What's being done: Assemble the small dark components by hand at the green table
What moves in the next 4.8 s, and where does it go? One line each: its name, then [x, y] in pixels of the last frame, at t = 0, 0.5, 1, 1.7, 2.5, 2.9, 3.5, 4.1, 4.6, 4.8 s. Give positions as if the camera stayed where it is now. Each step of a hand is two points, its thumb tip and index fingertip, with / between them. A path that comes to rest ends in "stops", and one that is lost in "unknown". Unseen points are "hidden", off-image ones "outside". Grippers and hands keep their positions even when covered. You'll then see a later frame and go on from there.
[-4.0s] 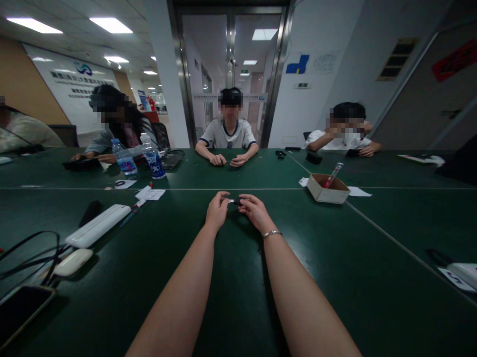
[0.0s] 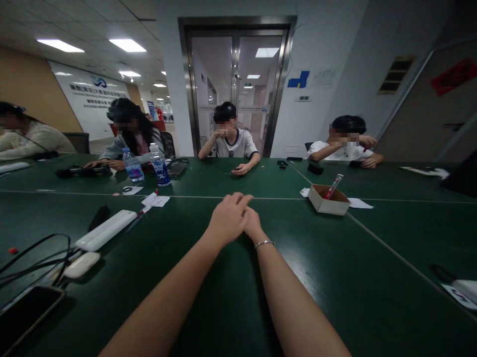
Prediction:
left hand: [247, 218]/[247, 207] [234, 211]/[235, 208] [235, 211]/[234, 208] [234, 204]/[233, 215] [229, 201]/[229, 217] [229, 202]/[229, 217] [234, 205]/[231, 213] [231, 206]/[232, 206] [230, 211]/[232, 203] [230, 211]/[231, 202]

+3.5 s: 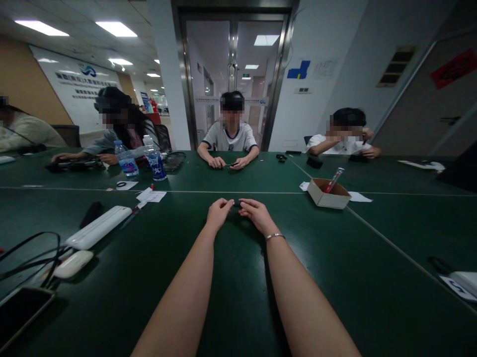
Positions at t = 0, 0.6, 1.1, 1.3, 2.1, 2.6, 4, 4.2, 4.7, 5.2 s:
left hand: [233, 200]/[230, 208] [231, 201]/[231, 201] [230, 207]/[231, 198] [229, 206]/[230, 197] [229, 203]/[233, 201] [230, 203]/[233, 201] [231, 198]/[227, 209] [231, 197]/[227, 210] [224, 193]/[227, 209] [233, 199]/[233, 197]

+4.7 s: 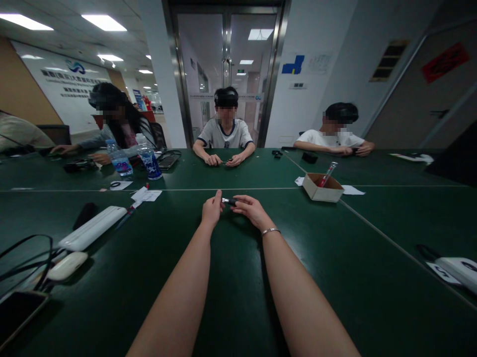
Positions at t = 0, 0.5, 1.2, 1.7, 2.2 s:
left hand: [219, 190]/[223, 206] [229, 196]/[228, 193] [226, 196]/[226, 197] [226, 195]/[222, 205] [224, 195]/[220, 207]

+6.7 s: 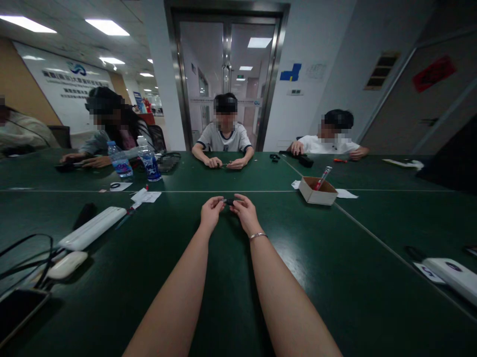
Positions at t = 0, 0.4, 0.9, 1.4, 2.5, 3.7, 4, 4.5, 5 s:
left hand: [226, 200]/[223, 197] [226, 200]/[224, 199] [224, 198]/[223, 204] [223, 197]/[223, 207] stops

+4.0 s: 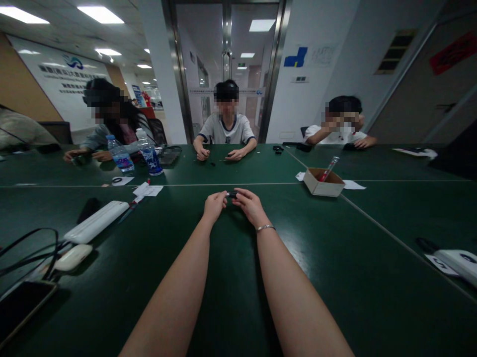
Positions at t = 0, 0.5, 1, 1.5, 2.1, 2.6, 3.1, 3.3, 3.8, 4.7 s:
left hand: [225, 190]/[225, 202] [226, 190]/[225, 202] [226, 191]/[225, 202] [226, 191]/[227, 199] [227, 193]/[228, 193] [227, 194]/[228, 192] [225, 194]/[225, 191] [226, 195]/[226, 191] [227, 198]/[228, 191] [226, 195]/[230, 193]

